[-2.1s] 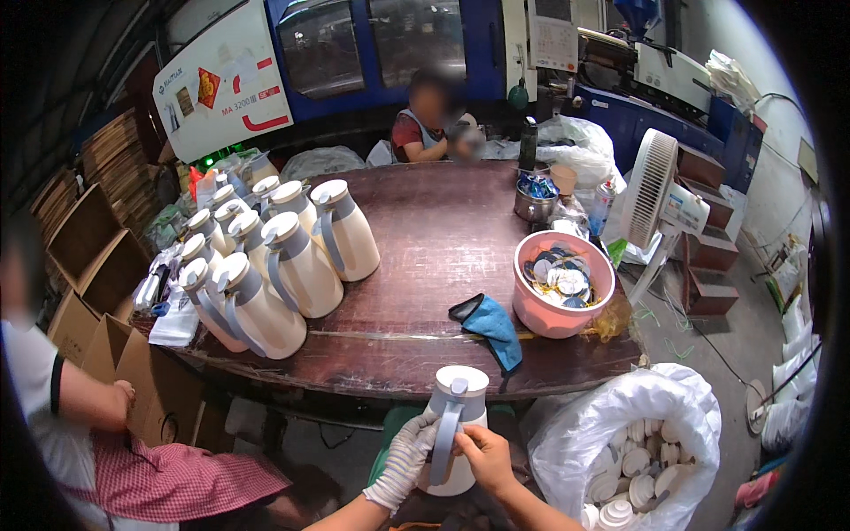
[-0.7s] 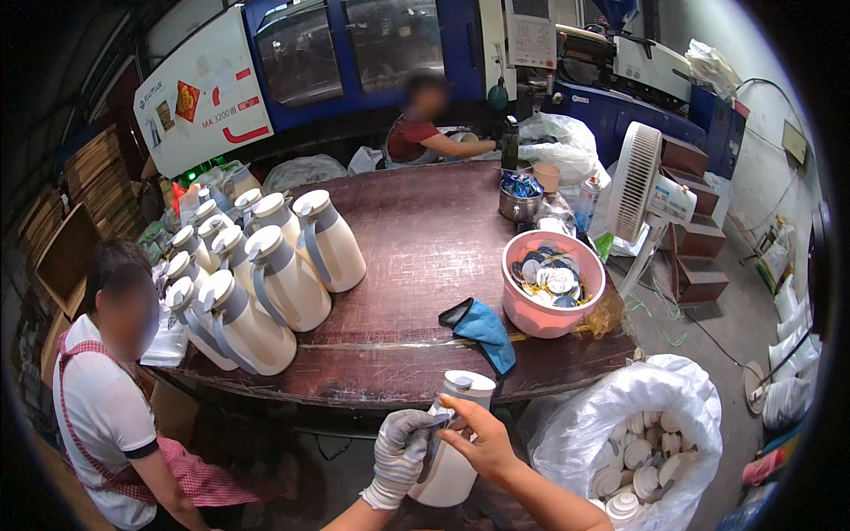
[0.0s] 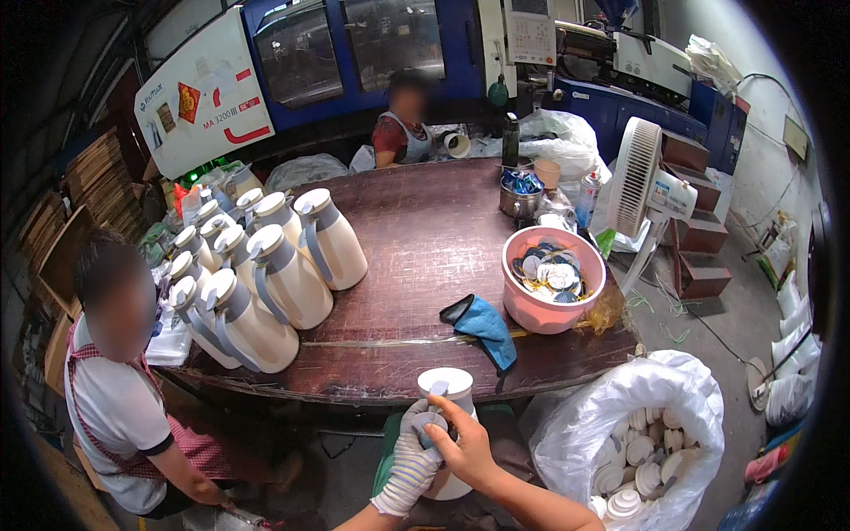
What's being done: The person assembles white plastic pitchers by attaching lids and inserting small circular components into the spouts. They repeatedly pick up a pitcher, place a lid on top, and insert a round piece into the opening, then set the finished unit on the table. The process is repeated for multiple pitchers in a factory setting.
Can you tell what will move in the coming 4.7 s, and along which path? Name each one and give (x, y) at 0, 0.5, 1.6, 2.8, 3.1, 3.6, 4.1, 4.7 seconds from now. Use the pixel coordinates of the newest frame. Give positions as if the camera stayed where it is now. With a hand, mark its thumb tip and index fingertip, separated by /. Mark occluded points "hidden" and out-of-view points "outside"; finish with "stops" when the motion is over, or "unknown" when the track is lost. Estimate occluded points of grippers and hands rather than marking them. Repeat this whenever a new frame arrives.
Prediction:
white pitcher with gray handle: (448, 445) (449, 458) (438, 485) (411, 492) (413, 491) (409, 498) (409, 498) (435, 488)
round tag with gold string: (428, 433) (447, 433) (458, 454) (452, 470) (457, 473) (465, 470) (476, 454) (452, 484)
left hand: (455, 434)/(429, 405) (447, 447)/(428, 423) (427, 474)/(406, 454) (410, 476)/(398, 454) (415, 471)/(401, 454) (416, 479)/(400, 459) (421, 462)/(406, 443) (412, 480)/(405, 468)
right hand: (430, 428)/(433, 398) (453, 432)/(445, 412) (461, 453)/(453, 452) (460, 470)/(453, 473) (467, 473)/(459, 477) (474, 465)/(467, 469) (485, 450)/(478, 449) (461, 483)/(450, 478)

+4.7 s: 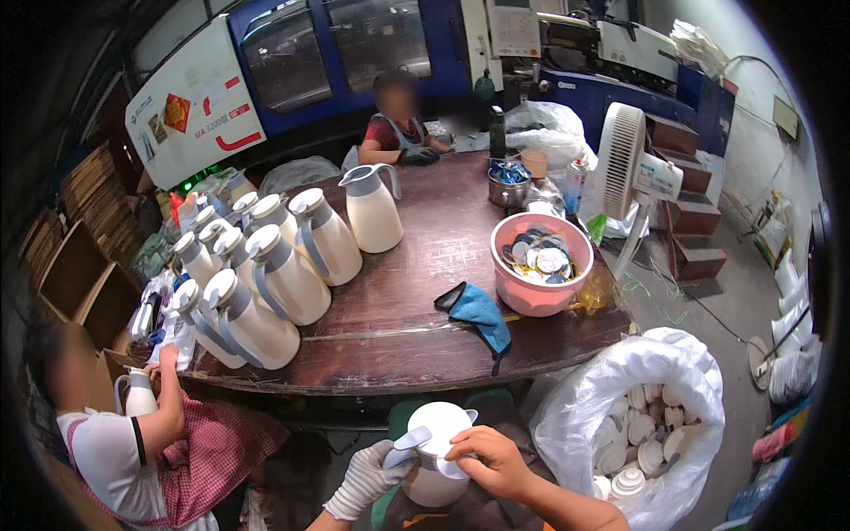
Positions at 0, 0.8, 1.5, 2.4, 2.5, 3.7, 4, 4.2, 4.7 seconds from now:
white pitcher with gray handle: (436, 465) (439, 462) (309, 350) (301, 316) (300, 315) (290, 305) stops
round tag with gold string: (453, 465) (454, 479) (265, 374) (277, 321) stops
white pitcher with gray handle: (373, 210) (373, 210) (373, 210) (373, 210) (373, 210) (402, 211) (443, 270) (452, 383) (489, 458)
left hand: (415, 463)/(407, 453) (417, 467)/(408, 458) (261, 366)/(262, 354) (353, 364)/(345, 351) (350, 363)/(343, 349) (378, 202)/(372, 197) (422, 290)/(416, 277) (416, 348)/(413, 322) (478, 455)/(466, 442)
right hand: (461, 462)/(451, 457) (469, 486)/(454, 482) (460, 473)/(452, 471) (468, 455)/(466, 453) (469, 453)/(467, 451) (505, 360)/(505, 355) (508, 344)/(511, 336) (506, 371)/(488, 361) (625, 430)/(637, 417)

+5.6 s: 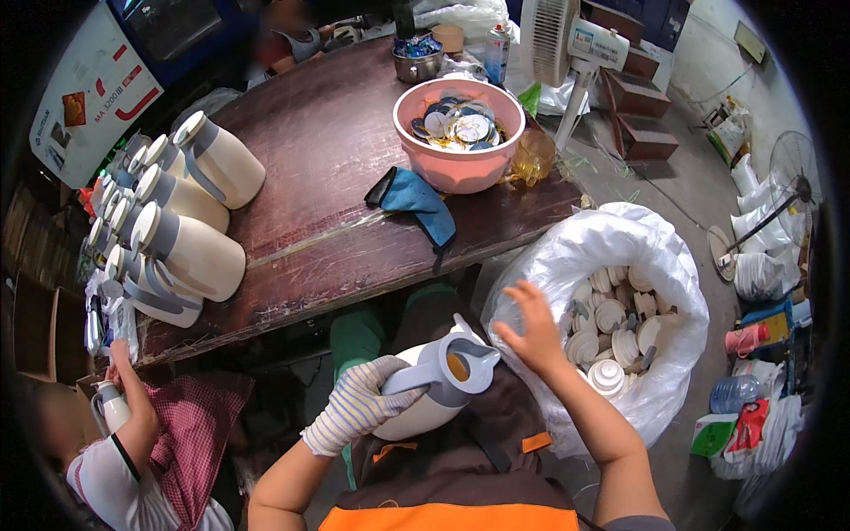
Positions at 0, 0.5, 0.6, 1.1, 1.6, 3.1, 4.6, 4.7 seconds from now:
white pitcher with gray handle: (428, 388) (417, 394) (410, 395) (379, 393) (402, 396) (412, 393) (388, 396) (403, 371)
white lid with gray lever: (462, 325) (428, 337) (418, 343) (423, 351) (433, 365) (433, 338) (406, 370) (405, 333)
left hand: (423, 390)/(416, 378) (393, 411)/(384, 390) (387, 413)/(377, 393) (364, 402)/(356, 384) (406, 405)/(400, 381) (417, 389)/(416, 373) (427, 430)/(429, 388) (418, 419)/(423, 409)
right hand: (503, 325)/(512, 292) (442, 344)/(436, 322) (435, 356)/(424, 337) (436, 369)/(432, 333) (432, 391)/(422, 324) (426, 347)/(428, 308) (419, 388)/(396, 347) (435, 320)/(417, 284)

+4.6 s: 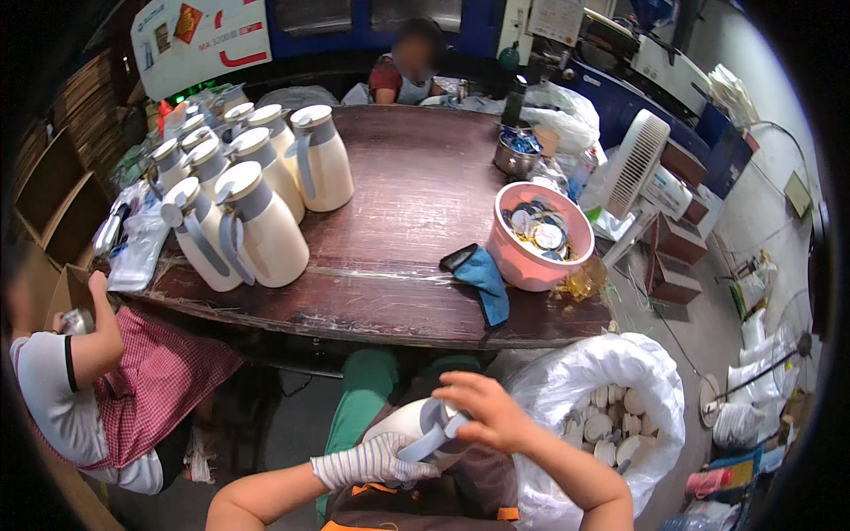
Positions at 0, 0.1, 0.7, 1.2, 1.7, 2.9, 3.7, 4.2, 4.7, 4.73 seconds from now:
white pitcher with gray handle: (414, 433) (431, 416) (412, 368) (412, 367) (410, 375) (407, 382) (409, 398) (399, 412) (404, 420) (405, 421)
white lid with gray lever: (456, 413) (455, 384) (409, 324) (411, 321) (410, 322) (411, 318) (413, 340) (395, 362) (407, 371) (408, 372)
round tag with gold string: hidden hidden hidden (543, 205) (471, 387) (417, 364) (464, 379) (400, 439) (440, 442) (440, 441)
left hand: (435, 471)/(446, 437) (432, 460)/(434, 453) (414, 403)/(419, 406) (414, 397)/(418, 400) (383, 373)/(407, 379) (401, 383)/(409, 362) (392, 388)/(382, 363) (378, 402)/(369, 380) (393, 403)/(378, 384) (392, 404)/(377, 384)
right hand: (451, 432)/(441, 394) (484, 381)/(479, 349) (519, 221)/(514, 208) (553, 205)/(553, 205) (482, 387)/(479, 385) (420, 380)/(429, 338) (475, 370)/(465, 365) (414, 444)/(419, 434) (448, 443)/(453, 441) (449, 443)/(452, 440)

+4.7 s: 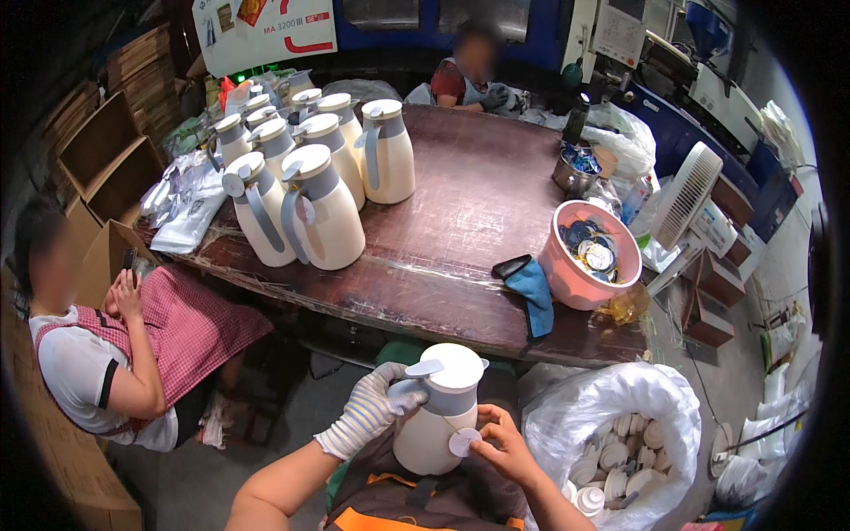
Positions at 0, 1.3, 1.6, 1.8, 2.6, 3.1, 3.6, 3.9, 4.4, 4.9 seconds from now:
white pitcher with gray handle: (437, 416) (258, 235) (260, 225) stops
white lid with gray lever: (452, 366) (230, 191) (234, 181) stops
white pitcher with gray handle: hidden (537, 191) (537, 191) (537, 191) (469, 292) (450, 416) (456, 423) (458, 426) (446, 433) (419, 437)
white lid with gray lever: hidden hidden hidden hidden hidden hidden hidden (601, 435) (490, 418) (450, 438)
left hand: (428, 397)/(416, 376) (236, 214)/(222, 210) (280, 289)/(262, 285) (323, 306)/(313, 294) (381, 287)/(379, 258) (448, 401)/(449, 388) (451, 414)/(451, 405) (462, 424)/(463, 412) (455, 441)/(457, 420) (457, 398)/(462, 384)
right hand: (473, 445)/(477, 443) (454, 440)/(460, 417) (503, 371)/(509, 345) (524, 310)/(531, 282) (507, 329)/(521, 294) (598, 471)/(609, 468) (617, 485)/(626, 477) (600, 446)/(618, 421) (464, 431)/(498, 378) (453, 472)/(434, 438)

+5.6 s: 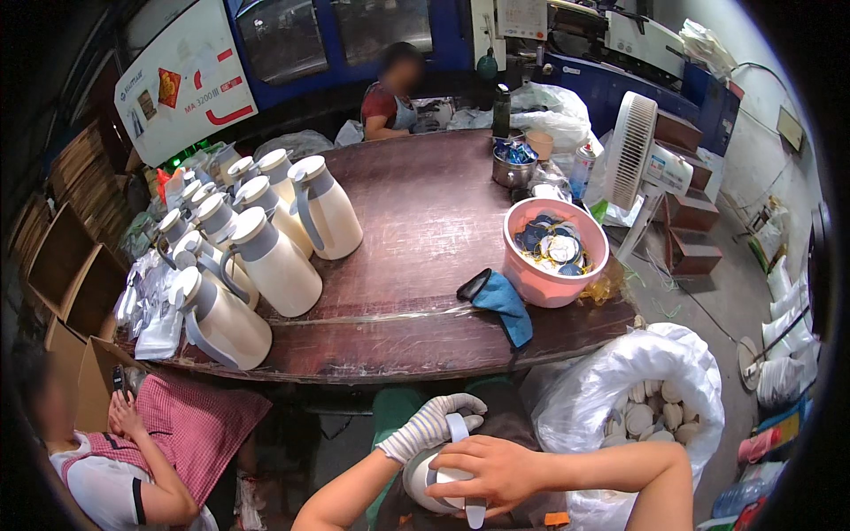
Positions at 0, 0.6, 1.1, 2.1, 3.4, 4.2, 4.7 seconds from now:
white pitcher with gray handle: (433, 479) (456, 460) (452, 465) (458, 460) (461, 396) (448, 407) (450, 407)
white lid with gray lever: (456, 479) (495, 419) (478, 428) (490, 420) (454, 361) (447, 360) (457, 357)
round tag with gold string: hidden hidden hidden hidden (566, 277) (506, 367) (419, 404)
left hand: (481, 422)/(484, 410) (453, 458)/(457, 445) (449, 457)/(449, 445) (456, 442)/(457, 426) (460, 427)/(466, 424) (423, 405)/(446, 408) (419, 404)/(420, 402)
right hand: (465, 513)/(430, 490) (479, 443)/(476, 385) (471, 458)/(457, 417) (482, 447)/(476, 412) (573, 281)/(572, 270) (517, 369)/(516, 359) (474, 419)/(479, 404)

